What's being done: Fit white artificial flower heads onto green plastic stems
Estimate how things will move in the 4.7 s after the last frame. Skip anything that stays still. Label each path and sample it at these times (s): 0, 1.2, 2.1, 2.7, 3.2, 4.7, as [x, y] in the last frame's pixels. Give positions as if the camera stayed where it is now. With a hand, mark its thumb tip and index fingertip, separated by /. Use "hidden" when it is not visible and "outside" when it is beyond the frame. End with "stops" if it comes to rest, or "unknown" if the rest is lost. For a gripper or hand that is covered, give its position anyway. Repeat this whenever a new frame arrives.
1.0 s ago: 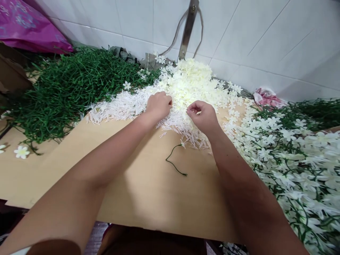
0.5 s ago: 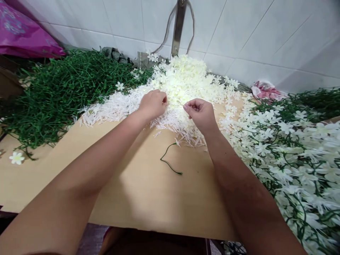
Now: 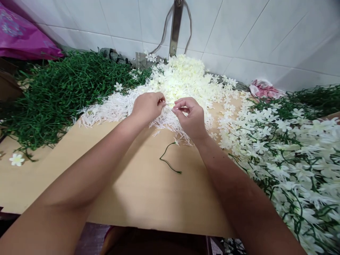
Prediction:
green plastic stem with white flower: [163, 159] [163, 159] [163, 159] [163, 159] [163, 134] [144, 148]
white flower head: [167, 108] [169, 114] [169, 114] [182, 109] [180, 113] [161, 132]
left hand: [164, 104]/[164, 105] [165, 111]/[170, 108] [167, 114]/[173, 111] [177, 151]/[177, 148] [167, 123]/[168, 124] [163, 128]/[159, 131]
right hand: [174, 109]/[175, 109] [175, 115]/[173, 117] [173, 116]/[173, 117] [178, 109]/[184, 108] [178, 109]/[183, 108] [158, 133]/[165, 130]

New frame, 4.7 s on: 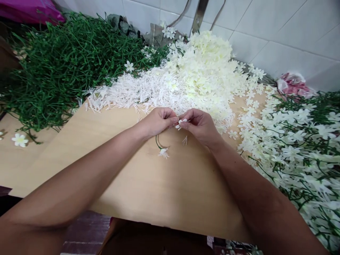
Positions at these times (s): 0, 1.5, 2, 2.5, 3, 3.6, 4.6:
white flower head: hidden hidden hidden hidden [180, 88] [191, 102] [194, 106]
left hand: [181, 121]/[176, 123] [174, 105]/[176, 112] [141, 83]/[146, 85] [171, 80]/[168, 76] [179, 86]/[177, 86] [187, 105]/[189, 102] [157, 83]/[161, 85]

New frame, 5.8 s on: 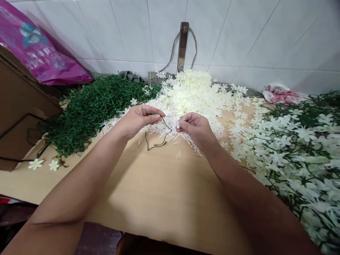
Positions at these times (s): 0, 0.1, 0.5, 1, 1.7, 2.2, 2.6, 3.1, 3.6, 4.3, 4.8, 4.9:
green plastic stem: [165, 123] [167, 123] [149, 129] [169, 141] [168, 140] [168, 138] [167, 139] [167, 139] stops
green plastic stem: [150, 148] [151, 149] [151, 148] [147, 156] stops
white flower head: [177, 126] [175, 126] [153, 157] [171, 136] [171, 136] [170, 136] [170, 135] [168, 137] [168, 142] stops
left hand: [165, 119]/[164, 117] [172, 123]/[169, 123] [158, 114]/[158, 116] [170, 141]/[171, 148] [171, 140]/[171, 147] [169, 140]/[169, 147] [170, 141]/[168, 147] [169, 141]/[167, 147] [170, 141]/[164, 148] [172, 139]/[164, 146] [169, 141]/[166, 147] [171, 139]/[167, 146]
right hand: [177, 122]/[183, 122] [177, 124]/[181, 123] [154, 157]/[158, 154] [172, 136]/[175, 135] [172, 136]/[175, 135] [171, 136]/[176, 134] [170, 137]/[175, 134] [165, 139]/[174, 137] [165, 144]/[171, 141] stops

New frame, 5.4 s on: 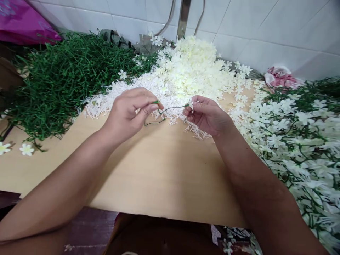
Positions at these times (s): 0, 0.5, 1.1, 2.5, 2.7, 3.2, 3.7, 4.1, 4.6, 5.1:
green plastic stem: [171, 108] [164, 156] [161, 133] [167, 128] stops
white flower head: [191, 106] [181, 174] [160, 146] [164, 142] stops
left hand: [158, 103]/[163, 112] [173, 142]/[170, 149] [171, 116]/[177, 120] [175, 108]/[172, 114] [174, 107]/[173, 113] [176, 110]/[173, 116] [178, 111]/[173, 117] stops
right hand: [192, 104]/[194, 105] [174, 120]/[170, 124] [194, 98]/[194, 94] [194, 100]/[188, 100] [193, 97]/[190, 100] [185, 102]/[184, 104] [184, 106]/[183, 110] [185, 106]/[185, 108] [185, 105]/[186, 109] [182, 109]/[184, 110]

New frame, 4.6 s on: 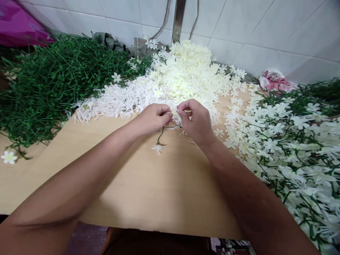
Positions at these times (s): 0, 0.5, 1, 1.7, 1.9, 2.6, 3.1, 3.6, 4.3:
green plastic stem: [161, 132] [161, 132] [161, 132] [161, 132] [161, 132] [160, 135] [159, 131] [157, 132] [149, 135]
white flower head: [158, 148] [158, 148] [158, 148] [158, 148] [158, 148] [168, 149] [169, 142] [166, 143] [150, 146]
left hand: [172, 116]/[168, 123] [173, 117]/[168, 123] [172, 117]/[165, 124] [174, 112]/[173, 113] [173, 112]/[172, 114] [170, 116]/[172, 117] [175, 110]/[172, 113] [175, 111]/[171, 113] [175, 115]/[169, 116]
right hand: [179, 110]/[180, 113] [177, 114]/[178, 115] [176, 114]/[179, 115] [177, 112]/[180, 109] [176, 113]/[179, 110] [181, 112]/[184, 113] [182, 111]/[186, 112] [176, 113]/[184, 113] [171, 118]/[178, 118]

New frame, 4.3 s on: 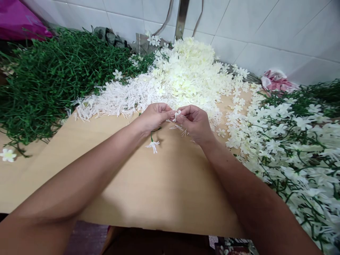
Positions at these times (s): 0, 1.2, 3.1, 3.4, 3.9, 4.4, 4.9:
green plastic stem: [140, 115] [140, 115] [140, 115] [133, 129] [126, 140] [129, 131] [129, 131]
left hand: [178, 114]/[172, 115] [182, 115]/[172, 124] [144, 119]/[135, 121] [139, 121]/[137, 123] [144, 129]/[146, 127] [148, 100]/[150, 100] [159, 89]/[159, 89]
right hand: [174, 117]/[181, 117] [180, 115]/[183, 116] [278, 17]/[235, 56] [168, 112]/[167, 109] [186, 95]/[182, 94] [185, 96]/[187, 94] [179, 99]/[184, 96]

